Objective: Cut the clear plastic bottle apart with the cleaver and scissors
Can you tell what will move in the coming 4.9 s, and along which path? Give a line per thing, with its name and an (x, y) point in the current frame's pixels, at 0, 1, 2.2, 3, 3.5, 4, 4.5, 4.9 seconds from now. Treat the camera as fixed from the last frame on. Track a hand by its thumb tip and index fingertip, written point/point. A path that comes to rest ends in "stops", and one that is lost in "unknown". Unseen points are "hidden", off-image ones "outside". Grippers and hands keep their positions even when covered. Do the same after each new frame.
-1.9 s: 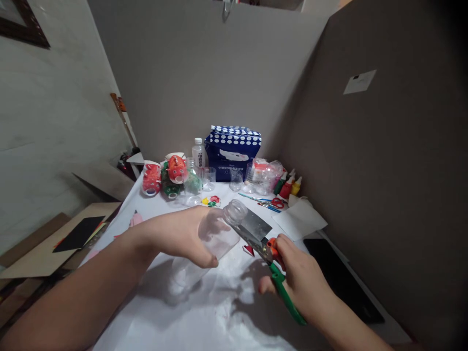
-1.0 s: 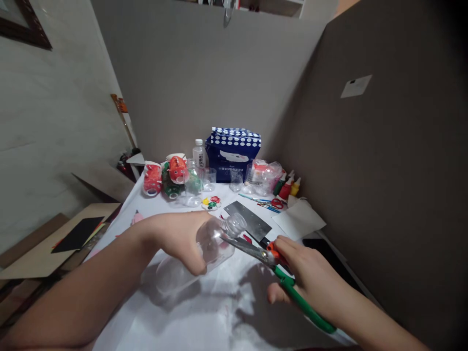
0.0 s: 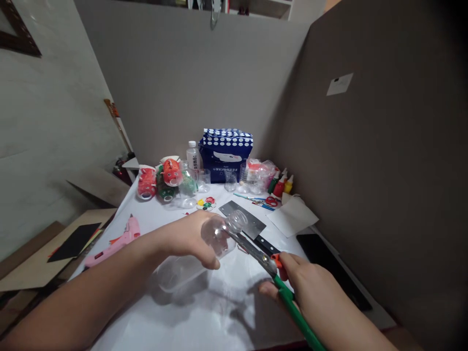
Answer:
clear plastic bottle: (201, 251) (197, 243) (202, 219) (199, 228) (195, 233) (188, 236) (181, 240) (180, 239)
green and orange handled scissors: (276, 275) (263, 241) (257, 241) (261, 256) (261, 256) (259, 258) (254, 259) (254, 257)
left hand: (218, 270)/(226, 244) (221, 246)/(219, 230) (220, 224)/(213, 189) (204, 246)/(218, 231) (206, 244)/(210, 225) unknown
right hand: (260, 281)/(276, 280) (263, 245)/(271, 251) (249, 243)/(259, 253) (250, 279)/(266, 261) (251, 275)/(265, 262) (247, 281)/(263, 268) (241, 280)/(259, 267) (239, 264)/(256, 264)

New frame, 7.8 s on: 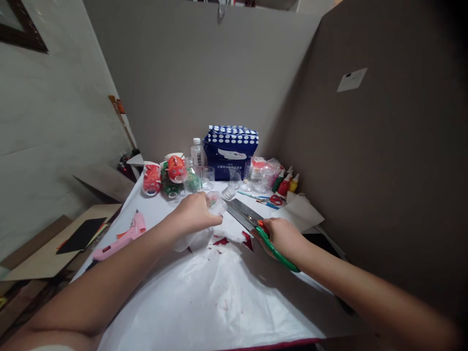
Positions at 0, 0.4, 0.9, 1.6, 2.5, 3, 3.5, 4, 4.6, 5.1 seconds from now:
clear plastic bottle: (200, 220) (201, 228) (209, 245) (205, 238) (204, 243) (208, 246) stops
green and orange handled scissors: (258, 228) (261, 231) (263, 245) (270, 248) (267, 251) (270, 246) (266, 240) (266, 239) (270, 255) (265, 242)
left hand: (218, 219)/(209, 208) (226, 217)/(219, 193) (229, 238)/(237, 217) (220, 244)/(221, 232) (230, 245)/(239, 225) (231, 249)/(232, 239) (233, 237)/(231, 234) unknown
right hand: (253, 231)/(264, 240) (254, 233)/(263, 242) (253, 245)/(263, 254) (256, 268)/(276, 251) (254, 251)/(267, 254) (257, 247)/(271, 250) (260, 241)/(269, 247) (261, 241)/(270, 248) (263, 257)/(272, 268) (251, 261)/(266, 248)

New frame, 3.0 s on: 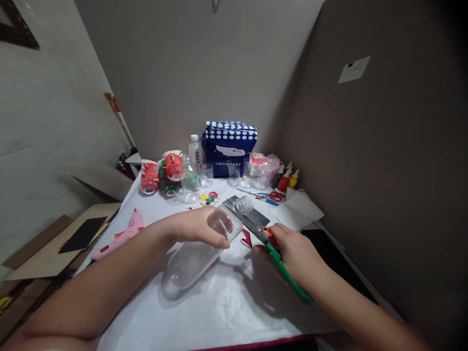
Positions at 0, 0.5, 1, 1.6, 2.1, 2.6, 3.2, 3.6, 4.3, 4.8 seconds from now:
clear plastic bottle: (205, 246) (204, 243) (205, 242) (207, 241) (207, 244) (207, 249) (208, 248) (211, 247) (217, 239) (229, 226)
green and orange handled scissors: (268, 244) (265, 238) (265, 236) (269, 253) (263, 240) (263, 250) (262, 253) (265, 256) (277, 254) (284, 224)
left hand: (228, 248)/(230, 237) (230, 236)/(229, 232) unknown
right hand: (256, 245)/(270, 248) (259, 238)/(268, 244) (260, 239)/(269, 246) (261, 254)/(271, 265) (249, 259)/(265, 246) (251, 254)/(265, 257) (253, 255)/(265, 264) (255, 259)/(270, 271) (264, 260)/(278, 277) (260, 229)/(277, 248)

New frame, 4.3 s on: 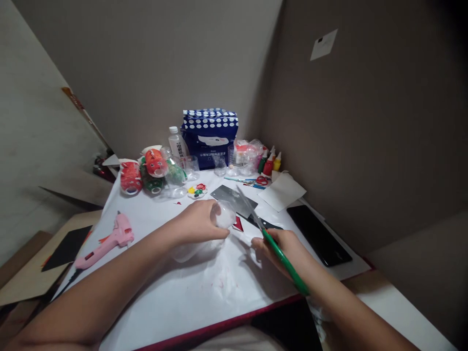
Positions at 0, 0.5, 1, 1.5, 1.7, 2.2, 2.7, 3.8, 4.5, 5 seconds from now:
clear plastic bottle: (206, 228) (216, 214) (218, 210) (222, 215) (223, 216) (216, 223) (187, 179) (201, 189) (204, 194) (201, 196)
green and orange handled scissors: (265, 233) (266, 203) (253, 200) (248, 210) (247, 208) (249, 211) (240, 216) (242, 212) (247, 215) (249, 217)
left hand: (225, 231)/(220, 218) (229, 227)/(227, 201) (226, 213)/(223, 193) (222, 214)/(234, 203) (218, 223)/(234, 199) (210, 228)/(217, 211) (204, 189)/(185, 173) (208, 194)/(194, 177) (207, 203)/(197, 180) (204, 211)/(197, 189)
right hand: (253, 240)/(267, 253) (245, 211)/(262, 227) (234, 209)/(252, 230) (235, 223)/(253, 242) (238, 226)/(251, 236) (235, 225)/(249, 230) (233, 237)/(233, 220) (231, 234)/(241, 219) (236, 220)/(247, 222) (238, 221)/(252, 225)

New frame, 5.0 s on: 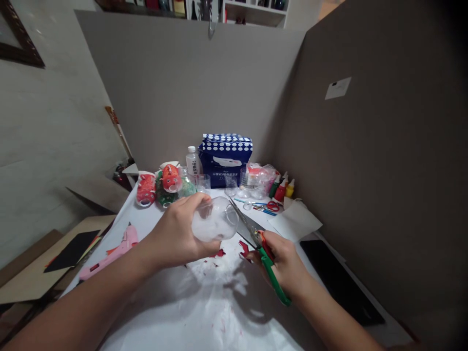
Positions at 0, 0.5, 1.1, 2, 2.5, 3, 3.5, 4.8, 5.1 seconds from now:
clear plastic bottle: (214, 220) (210, 217) (215, 226) (210, 234) (205, 239) (214, 248) (222, 256) (212, 226) (212, 229)
green and orange handled scissors: (260, 248) (260, 243) (257, 248) (258, 251) (260, 254) (262, 249) (251, 251) (262, 245) (263, 247)
left hand: (215, 236)/(211, 213) (212, 232)/(209, 208) (214, 240)/(216, 210) (210, 251)/(216, 221) (207, 258)/(213, 231) unknown
right hand: (248, 251)/(263, 258) (245, 261)/(255, 244) (244, 258)/(251, 247) (248, 252)/(259, 256) (251, 255)/(261, 257) (246, 252)/(263, 259) (240, 263)/(252, 269) (246, 257)/(259, 236) (249, 252)/(259, 239)

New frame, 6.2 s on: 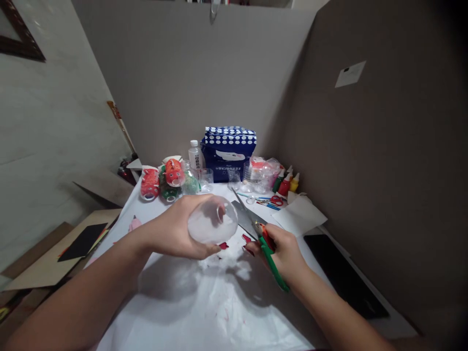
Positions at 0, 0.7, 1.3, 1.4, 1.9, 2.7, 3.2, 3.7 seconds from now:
clear plastic bottle: (212, 221) (233, 243) (240, 234) (240, 234) (223, 210) (202, 185) (198, 186) (203, 196)
green and orange handled scissors: (260, 236) (261, 237) (271, 230) (270, 230) (273, 231) (261, 231) (259, 236) (261, 229)
left hand: (215, 245)/(224, 215) (249, 231)/(243, 213) (253, 240)/(255, 228) (251, 240)/(254, 227) (227, 208)/(230, 210) (204, 189)/(204, 189) (204, 191)/(199, 189) (208, 201)/(202, 200)
right hand: (248, 242)/(266, 249) (237, 261)/(248, 247) (249, 234)/(256, 241) (248, 234)/(255, 241) (256, 236)/(256, 238) (250, 243)/(254, 239) (252, 257)/(254, 234) (256, 255)/(261, 236)

